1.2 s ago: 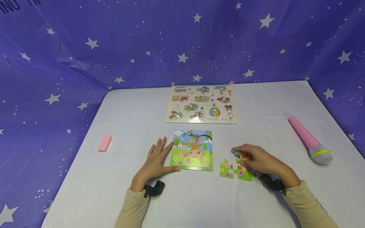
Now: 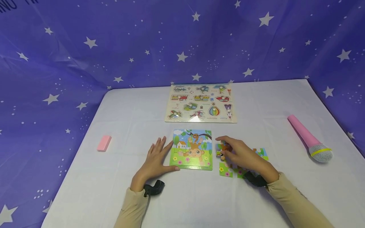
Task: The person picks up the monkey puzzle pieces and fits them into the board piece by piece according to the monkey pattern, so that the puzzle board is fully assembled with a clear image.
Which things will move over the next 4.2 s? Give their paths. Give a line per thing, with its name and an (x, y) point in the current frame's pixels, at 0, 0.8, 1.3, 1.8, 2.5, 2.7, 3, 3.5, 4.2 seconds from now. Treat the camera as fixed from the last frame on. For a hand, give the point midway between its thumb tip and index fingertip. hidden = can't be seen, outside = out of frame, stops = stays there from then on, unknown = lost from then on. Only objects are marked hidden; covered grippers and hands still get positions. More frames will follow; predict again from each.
puzzle piece with monkey face: (222, 151) (192, 145) (192, 145) (192, 147) stops
right hand: (218, 147) (189, 144) (189, 145) (189, 143) (190, 161) (191, 161) unknown

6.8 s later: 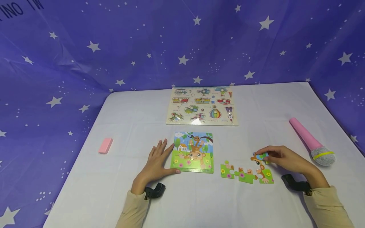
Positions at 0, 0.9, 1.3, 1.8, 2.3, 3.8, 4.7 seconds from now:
puzzle piece with monkey eye and tree: (260, 158) (237, 155) (212, 152) (204, 148) (204, 150) stops
right hand: (261, 156) (238, 155) (212, 152) (205, 149) (203, 151) (200, 168) (222, 166)

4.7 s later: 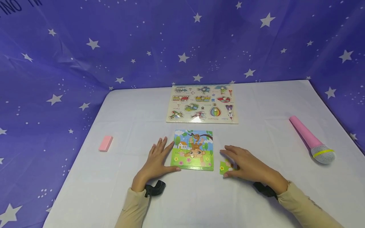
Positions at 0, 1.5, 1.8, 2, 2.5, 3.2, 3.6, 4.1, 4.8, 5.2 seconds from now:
green corner puzzle piece with two flowers: (225, 168) (224, 168) (222, 167) (222, 168) (218, 166) (188, 152) (181, 151) (178, 158) stops
right hand: (221, 164) (223, 166) (219, 167) (219, 169) (215, 167) (185, 148) (179, 147) (177, 154) stops

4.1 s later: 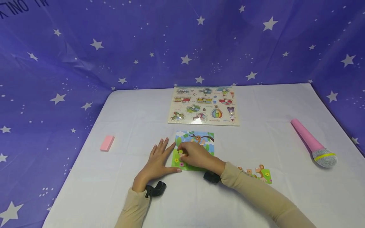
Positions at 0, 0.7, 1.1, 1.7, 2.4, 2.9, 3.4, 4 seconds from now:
right hand: (178, 155) (178, 158) (179, 158) (187, 157) (239, 166) (240, 175) (241, 175) (237, 174)

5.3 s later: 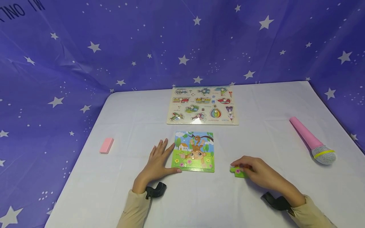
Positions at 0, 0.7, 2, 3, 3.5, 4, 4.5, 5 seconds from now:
green edge puzzle piece with pink flower: (240, 171) (205, 156) (192, 161) stops
right hand: (235, 169) (202, 153) (187, 161) (189, 164) (221, 168) (261, 161) (264, 172) (264, 175)

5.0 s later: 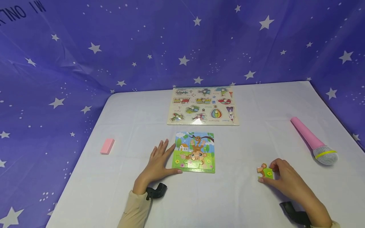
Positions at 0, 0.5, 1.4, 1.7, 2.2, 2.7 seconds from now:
corner puzzle piece with monkey ear: (266, 173) (264, 172) (258, 171) (240, 166) (209, 158) hidden
right hand: (265, 176) (265, 173) (255, 171) (236, 166) (206, 161) unknown

